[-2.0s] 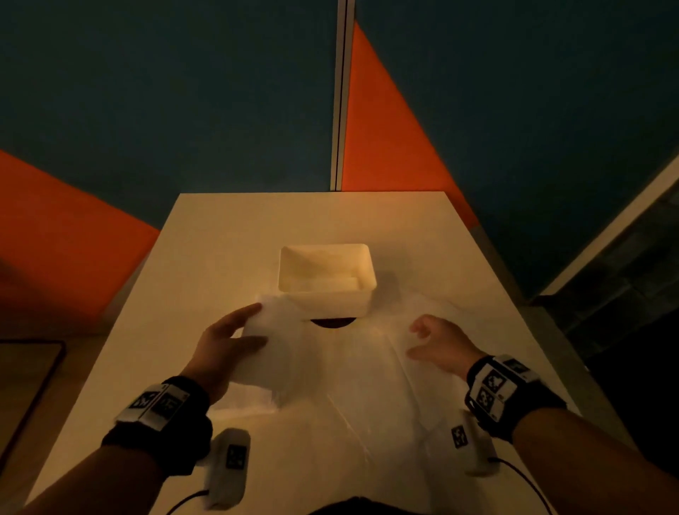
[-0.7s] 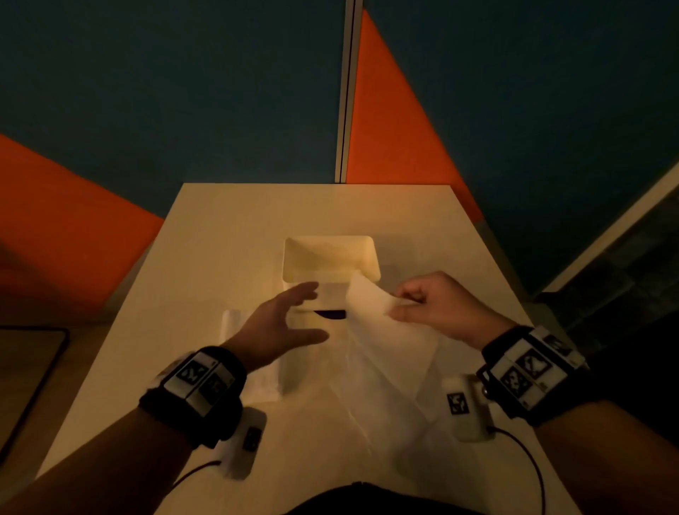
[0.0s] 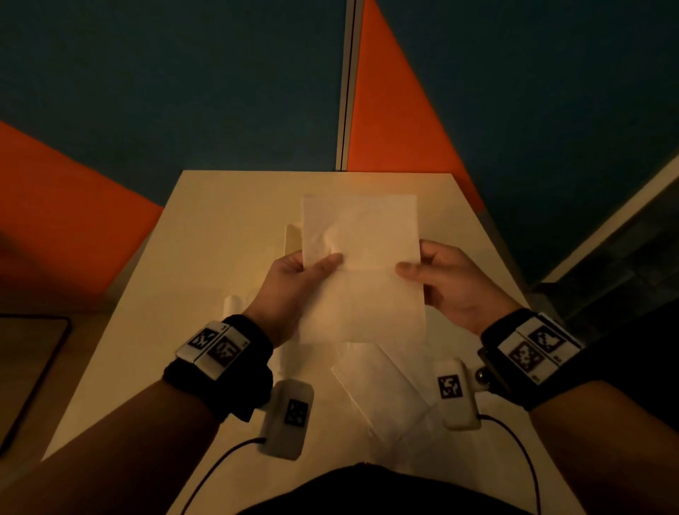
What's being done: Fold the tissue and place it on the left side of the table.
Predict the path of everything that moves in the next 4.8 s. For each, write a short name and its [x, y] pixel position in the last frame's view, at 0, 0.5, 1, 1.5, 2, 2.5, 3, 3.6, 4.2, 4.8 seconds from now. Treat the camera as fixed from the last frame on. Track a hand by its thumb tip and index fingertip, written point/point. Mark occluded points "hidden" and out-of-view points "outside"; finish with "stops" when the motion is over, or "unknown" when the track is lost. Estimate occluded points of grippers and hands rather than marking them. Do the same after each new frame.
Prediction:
white tissue: [362, 269] [386, 303] [369, 322] [258, 335] [254, 338] [257, 336] [242, 300] stops
white tissue: hidden hidden hidden [430, 319] [430, 319] [429, 310] [423, 319] [358, 291] [357, 286] [378, 328]
left hand: [338, 257]/[343, 266] [313, 306]/[346, 291] [351, 316]/[373, 297] [248, 335]/[252, 315] [237, 351]/[243, 323] [239, 350]/[247, 322] [343, 313]/[348, 276] [345, 253]/[349, 266] [335, 239]/[334, 250] [362, 332]/[386, 324]
right hand: [396, 266]/[387, 250] [412, 273]/[405, 267] [374, 274]/[361, 259] [418, 358]/[416, 318] [439, 344]/[429, 326] [437, 330]/[431, 327] [401, 292]/[404, 285] [379, 275]/[401, 223] [392, 279]/[393, 267] [377, 293]/[371, 281]

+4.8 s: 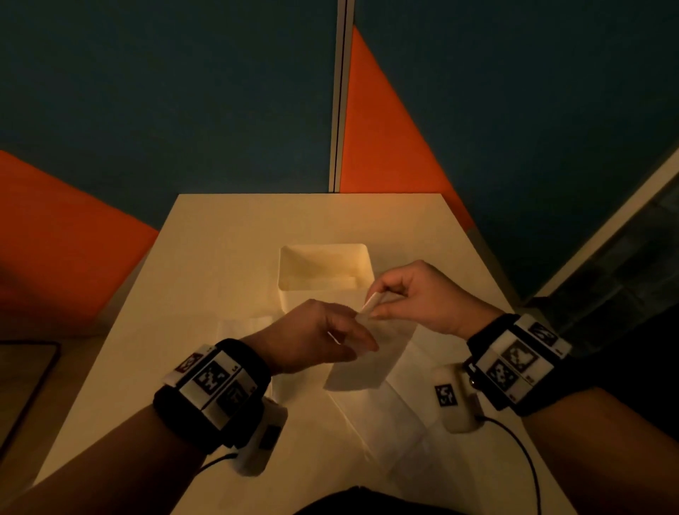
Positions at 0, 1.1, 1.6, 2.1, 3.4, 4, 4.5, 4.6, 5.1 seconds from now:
white tissue: [371, 350] [247, 363] [256, 373] [256, 373] hidden hidden hidden hidden hidden
white tissue: hidden [407, 366] [398, 364] [374, 330] [366, 360] [250, 363] stops
left hand: [355, 354]/[379, 346] [227, 376]/[243, 360] [269, 358]/[267, 325] [357, 325]/[357, 325] [343, 343]/[371, 328] [234, 372]/[239, 345] [233, 380]/[238, 349] [232, 378]/[236, 348] [238, 367]/[227, 333]
right hand: [369, 315]/[364, 304] [411, 393]/[426, 365] [416, 331]/[420, 334] [391, 292]/[396, 282] [372, 304]/[364, 300] [417, 376]/[431, 336] [437, 360]/[431, 342] stops

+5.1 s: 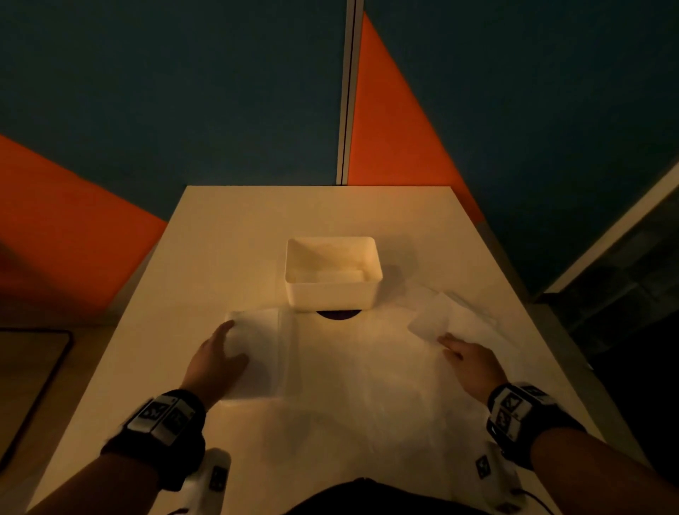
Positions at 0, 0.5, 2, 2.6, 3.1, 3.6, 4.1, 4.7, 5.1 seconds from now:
white tissue: [450, 326] [449, 321] [374, 301] [351, 312] [264, 350] [258, 350] [242, 315] stops
white tissue: hidden hidden hidden hidden [426, 351] [409, 342] [416, 329] [356, 265] [356, 302]
left hand: [245, 357]/[234, 324] [256, 348]/[234, 319] [343, 292]/[355, 282] [331, 300]/[346, 282] [253, 359]/[257, 338] [247, 360]/[252, 337] [276, 340]/[270, 317] [356, 267]/[380, 285] [323, 270]/[344, 286]
right hand: [445, 349]/[439, 338] [447, 341]/[442, 333] [404, 288]/[392, 271] [397, 285]/[385, 268] [403, 392]/[409, 335] [415, 356]/[417, 361] [419, 326]/[427, 340] [336, 295]/[326, 291] [399, 260]/[395, 254]

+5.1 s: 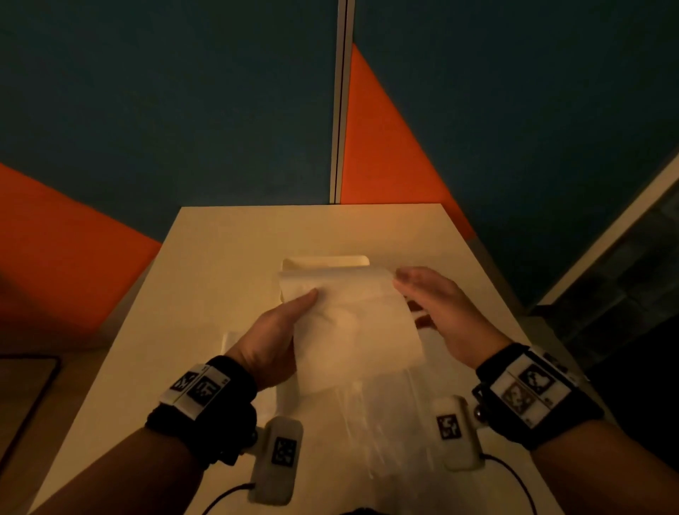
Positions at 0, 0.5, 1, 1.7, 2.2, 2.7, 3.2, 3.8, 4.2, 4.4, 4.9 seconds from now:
white tissue: [352, 327] [384, 320] [377, 360] [261, 377] [255, 372] [255, 359] [255, 359] hidden hidden hidden hidden
white tissue: hidden hidden hidden [440, 349] [437, 343] [438, 345] [360, 323] [350, 307] [362, 312] [380, 330] [338, 352]
left hand: [319, 293]/[340, 309] [330, 333]/[351, 309] [353, 294]/[382, 312] [252, 391]/[252, 360] [245, 389]/[245, 356] [260, 376]/[245, 343] [350, 287]/[374, 300] [312, 278]/[343, 286] [328, 300]/[343, 291] [315, 322]/[342, 306] [328, 332]/[341, 312]
right hand: [393, 281]/[389, 275] [407, 295]/[396, 278] [378, 297]/[366, 291] [418, 383]/[436, 344] [440, 363]/[437, 351] [446, 335]/[441, 339] [353, 302]/[339, 287] [401, 279]/[386, 286] [403, 301]/[390, 281] [411, 300]/[409, 299] [389, 306]/[378, 294]

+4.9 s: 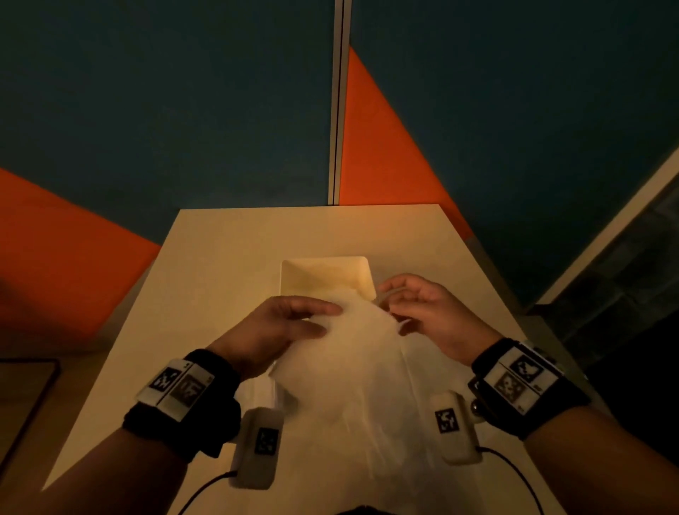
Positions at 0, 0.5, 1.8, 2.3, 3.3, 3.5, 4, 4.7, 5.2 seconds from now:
white tissue: [337, 350] [253, 376] [255, 388] [255, 388] [255, 388] [255, 388] [255, 388] hidden hidden
white tissue: hidden [429, 355] [424, 359] [373, 333] [395, 333] [375, 364] [289, 352] [256, 380] [252, 377]
white tissue: hidden hidden hidden hidden hidden hidden hidden [442, 342] [418, 358]
left hand: [328, 332]/[340, 312] [238, 391]/[241, 355] [241, 391]/[238, 358] [347, 358]/[336, 290] [328, 357]/[361, 327] [338, 339]/[373, 325] [279, 347]/[289, 325] [242, 387]/[252, 355] [231, 383]/[241, 353]
right hand: [388, 305]/[377, 294] [408, 423]/[398, 362] [439, 351]/[440, 358] [380, 326]/[372, 313] [413, 292]/[414, 299] [388, 314]/[392, 325] [425, 346]/[427, 330] [441, 364]/[433, 352] [439, 331]/[436, 337]

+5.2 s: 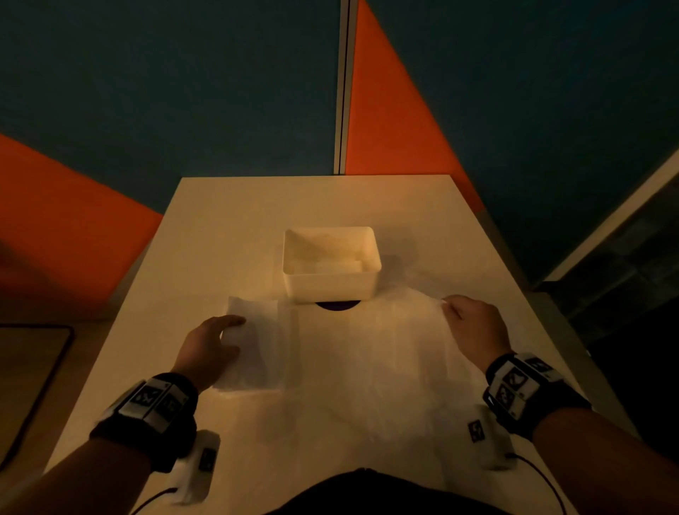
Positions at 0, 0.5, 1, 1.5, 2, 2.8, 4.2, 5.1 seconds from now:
white tissue: [255, 344] [236, 309] [236, 309] [236, 309] hidden hidden hidden hidden
white tissue: [422, 329] [398, 305] [351, 294] [358, 292] [359, 331] [246, 352] [245, 317] hidden
white tissue: hidden hidden hidden hidden hidden [441, 337] [411, 288] [368, 284]
left hand: [234, 350]/[244, 321] [326, 303]/[324, 286] [332, 269]/[360, 282] [333, 274]/[345, 272] [340, 307]/[370, 294] [233, 355]/[235, 332] [346, 306]/[347, 294] [336, 253]/[357, 254]
right hand: [445, 302]/[441, 309] [405, 270]/[402, 270] [347, 287]/[339, 268] [401, 280]/[386, 263] [389, 286]/[383, 296] [430, 386]/[426, 331] [411, 288]/[418, 300] [396, 267]/[386, 252]

